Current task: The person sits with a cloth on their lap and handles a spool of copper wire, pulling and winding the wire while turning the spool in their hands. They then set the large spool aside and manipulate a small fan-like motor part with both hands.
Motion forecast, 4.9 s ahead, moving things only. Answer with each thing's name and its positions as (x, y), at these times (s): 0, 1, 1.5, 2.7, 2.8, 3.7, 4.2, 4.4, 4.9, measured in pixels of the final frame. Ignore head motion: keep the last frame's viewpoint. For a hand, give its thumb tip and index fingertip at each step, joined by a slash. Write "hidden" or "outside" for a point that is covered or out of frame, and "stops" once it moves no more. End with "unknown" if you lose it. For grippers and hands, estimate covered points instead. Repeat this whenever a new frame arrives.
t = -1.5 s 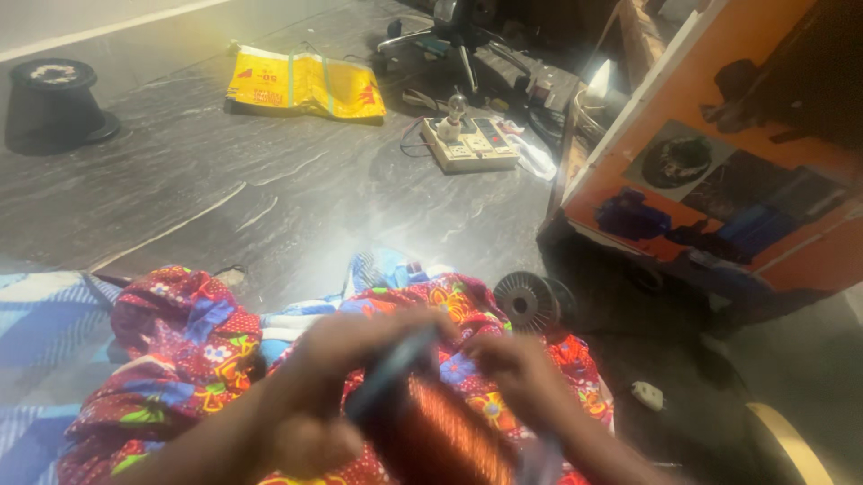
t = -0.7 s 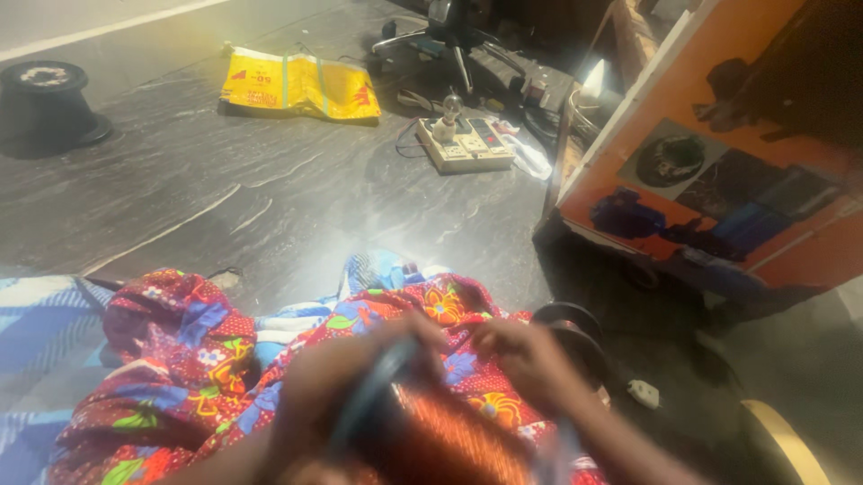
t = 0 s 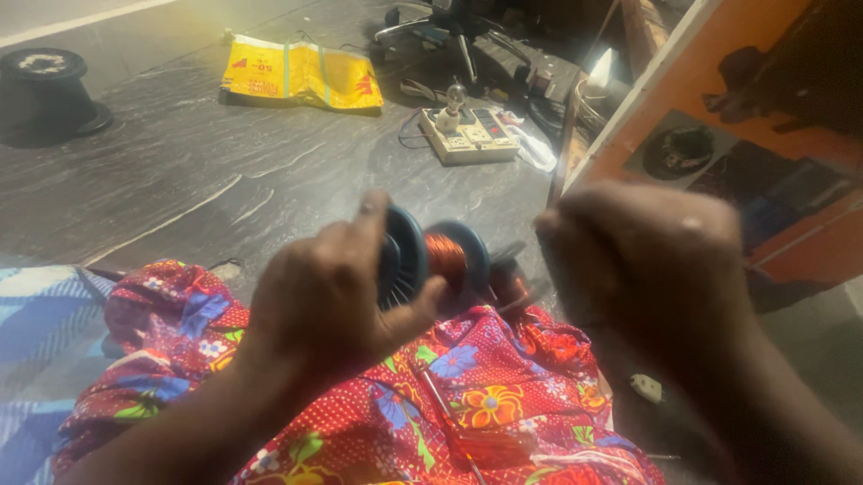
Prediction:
large blue spool of copper wire: (431, 263) (429, 345) (368, 274) (472, 439) (467, 372) (459, 343) (393, 261) (350, 194) (57, 29)
small black spool: (512, 283) (512, 283) (512, 283) (512, 283) (512, 283) (512, 283) (512, 283) (512, 283) (427, 286)
left hand: (428, 288)/(366, 192) (415, 393)/(398, 280) (258, 295)/(318, 205) (451, 478)/(468, 338) (459, 405)/(434, 311) (412, 343)/(421, 261) (397, 291)/(353, 203) (363, 217)/(284, 137) (165, 96)/(90, 63)
right hand: (553, 225)/(571, 234) (503, 293)/(512, 298) (445, 374)/(421, 368) (504, 330)/(503, 332) (497, 319)/(520, 325) (479, 299)/(461, 289) (452, 265)/(452, 270) (407, 262)/(397, 240) (448, 286)/(448, 294)

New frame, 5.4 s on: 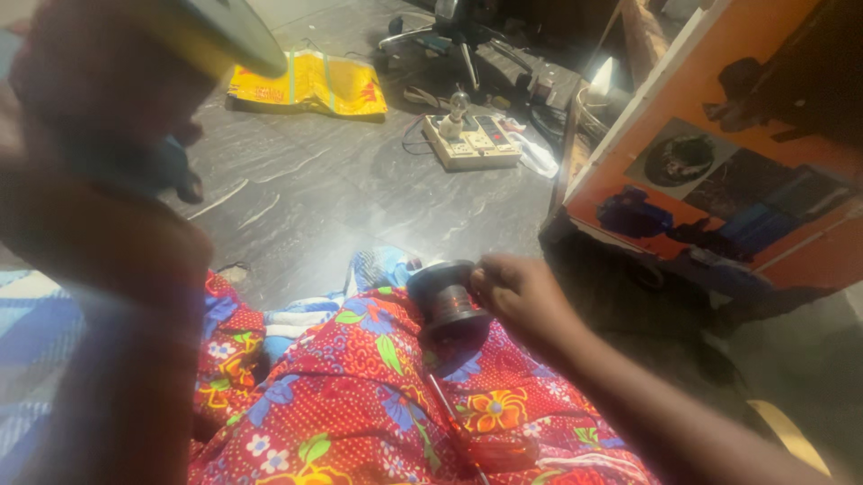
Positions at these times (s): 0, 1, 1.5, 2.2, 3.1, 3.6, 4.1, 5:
large blue spool of copper wire: (128, 67) (193, 139) (269, 163) (461, 431) (511, 433) (436, 251) (449, 327) (419, 287)
small black spool: (449, 304) (444, 329) (453, 246) (534, 287) stops
left hand: (202, 132)/(139, 102) (199, 193)/(141, 177) (157, 200)/(210, 147) (438, 450)/(450, 382) (491, 463)/(497, 348) (386, 255)/(400, 206) (446, 352)/(412, 262) (384, 301)/(369, 233)
right hand: (475, 277)/(481, 293) (480, 363)/(482, 360) (497, 256)/(482, 254) (582, 230)/(576, 243) (582, 276)/(600, 289) (477, 414)/(463, 419) (561, 333)/(573, 341) (456, 392)/(444, 397)

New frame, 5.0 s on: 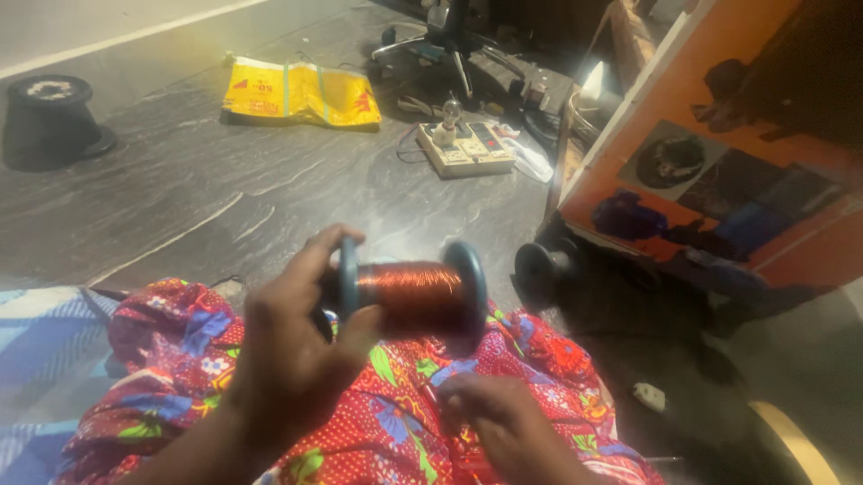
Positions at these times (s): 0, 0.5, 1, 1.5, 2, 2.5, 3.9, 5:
large blue spool of copper wire: (411, 296) (426, 334) (423, 320) (498, 394) (365, 177) (476, 461) (415, 343) (295, 144)
left hand: (375, 312)/(360, 244) (443, 356)/(405, 267) (373, 345)/(369, 249) (476, 444)/(471, 315) (351, 221)/(276, 140) outside/(465, 362) (362, 349)/(368, 265) (298, 166)/(234, 115)
right hand: (454, 401)/(442, 407) (514, 326)/(525, 320) (484, 334)/(471, 323) (584, 241)/(574, 253) (515, 357)/(505, 330) (586, 274)/(578, 277) (469, 397)/(449, 378) (484, 371)/(468, 357)

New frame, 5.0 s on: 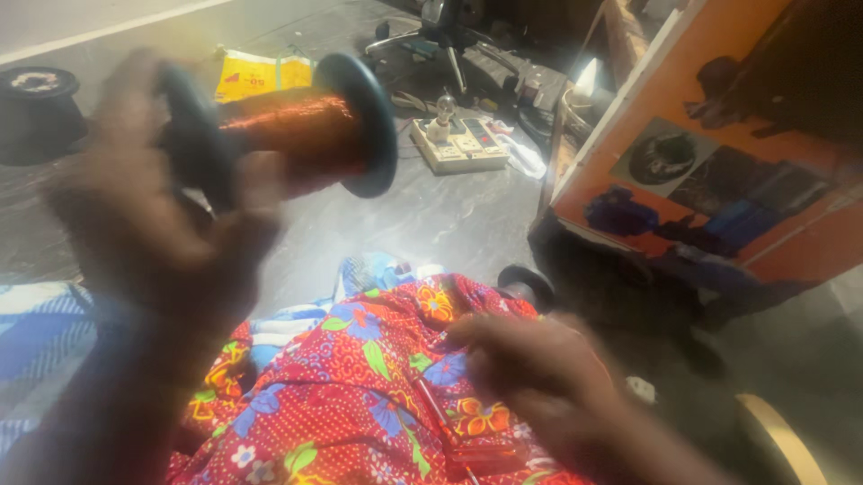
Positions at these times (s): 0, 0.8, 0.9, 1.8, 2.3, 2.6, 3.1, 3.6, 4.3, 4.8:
large blue spool of copper wire: (286, 137) (405, 273) (367, 213) (444, 453) (393, 225) (463, 452) (405, 189) (365, 142) (394, 456) (351, 220)
left hand: (289, 159)/(223, 108) (402, 289)/(372, 266) (340, 208)/(330, 213) (401, 476)/(441, 344) (364, 252)/(333, 174) (390, 477)/(454, 355) (404, 208)/(366, 157) (215, 154)/(283, 84) outside/(424, 357) (253, 211)/(302, 172)
right hand: (476, 364)/(460, 352) (606, 217)/(608, 214) (531, 356)/(525, 341) (482, 352)/(477, 347) (450, 394)/(416, 372) (524, 292)/(519, 287) (513, 271)/(502, 273) (471, 353)/(458, 358) (756, 106)/(730, 76) (472, 457)/(469, 464)

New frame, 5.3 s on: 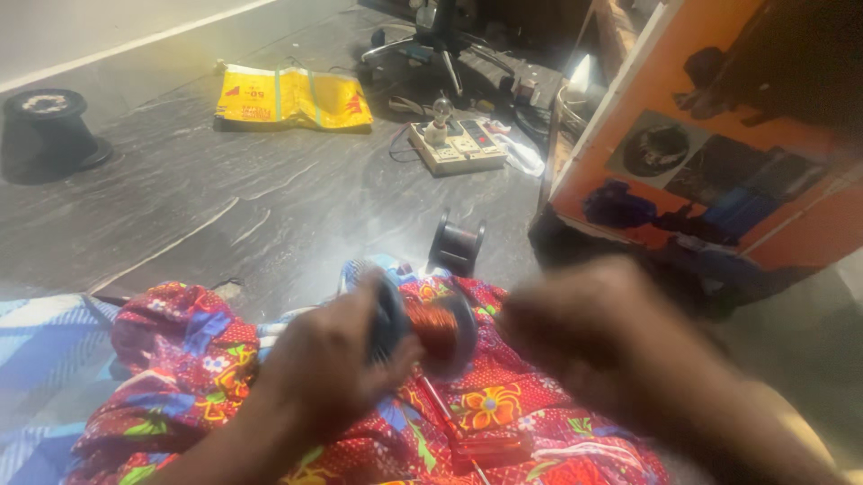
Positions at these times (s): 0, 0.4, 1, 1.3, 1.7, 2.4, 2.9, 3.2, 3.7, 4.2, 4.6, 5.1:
large blue spool of copper wire: (425, 331) (450, 471) (391, 278) (436, 353) (437, 449) (492, 410) (490, 416) (430, 254) (498, 293) (394, 210) (451, 286) (449, 328)
left hand: (409, 346)/(376, 295) (445, 455)/(453, 434) (343, 310)/(336, 233) (408, 356)/(382, 277) (386, 401)/(384, 291) (441, 367)/(442, 283) (470, 418)/(448, 317) (404, 262)/(364, 218) (466, 340)/(437, 215) (336, 201)/(327, 146) (357, 288)/(391, 203) (448, 354)/(411, 288)
right hand: (526, 348)/(539, 343) (501, 325)/(495, 326) (439, 437)/(425, 433) (523, 358)/(509, 348) (534, 260)/(524, 270) (513, 287)/(498, 284) (526, 320)/(520, 311) (437, 413)/(433, 435) (593, 170)/(601, 178) (461, 373)/(452, 381) (472, 378)/(443, 369) (486, 309)/(485, 313)

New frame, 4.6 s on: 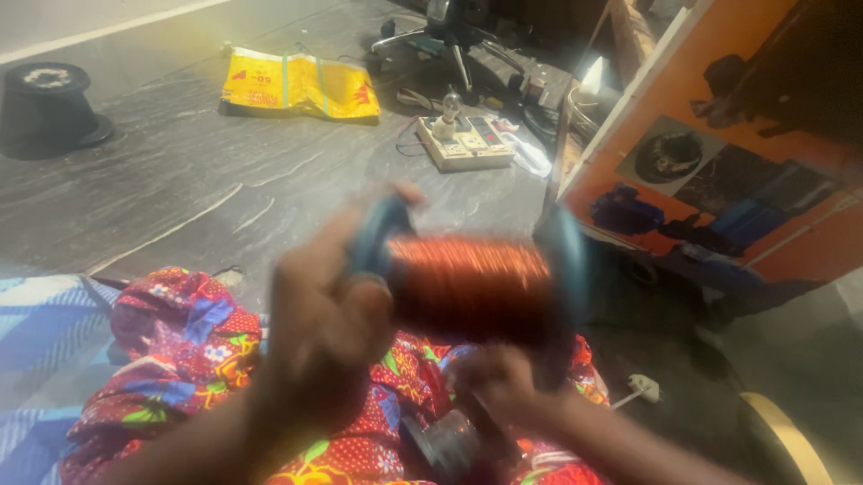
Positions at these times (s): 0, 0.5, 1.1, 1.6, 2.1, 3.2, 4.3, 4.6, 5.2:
large blue spool of copper wire: (469, 288) (454, 327) (403, 368) (399, 365) (403, 360) (360, 276) (136, 199) (273, 277) (384, 324)
small black spool: (458, 439) (458, 439) (458, 439) (458, 439) (458, 439) (448, 435) (533, 315) (513, 281) (470, 243)
left hand: (377, 287)/(408, 200) (452, 354)/(417, 286) (406, 416)/(370, 327) (404, 433)/(367, 329) (395, 409)/(388, 337) (369, 319)/(369, 292) (174, 257)/(191, 218) (258, 333)/(269, 270) (348, 373)/(351, 277)
right hand: (474, 379)/(445, 369) (494, 310)/(492, 314) (431, 419)/(419, 407) (438, 420)/(419, 395) (412, 424)/(394, 402) (477, 409)/(494, 356) (565, 340)/(555, 335) (531, 305)/(524, 305) (423, 434)/(427, 401)

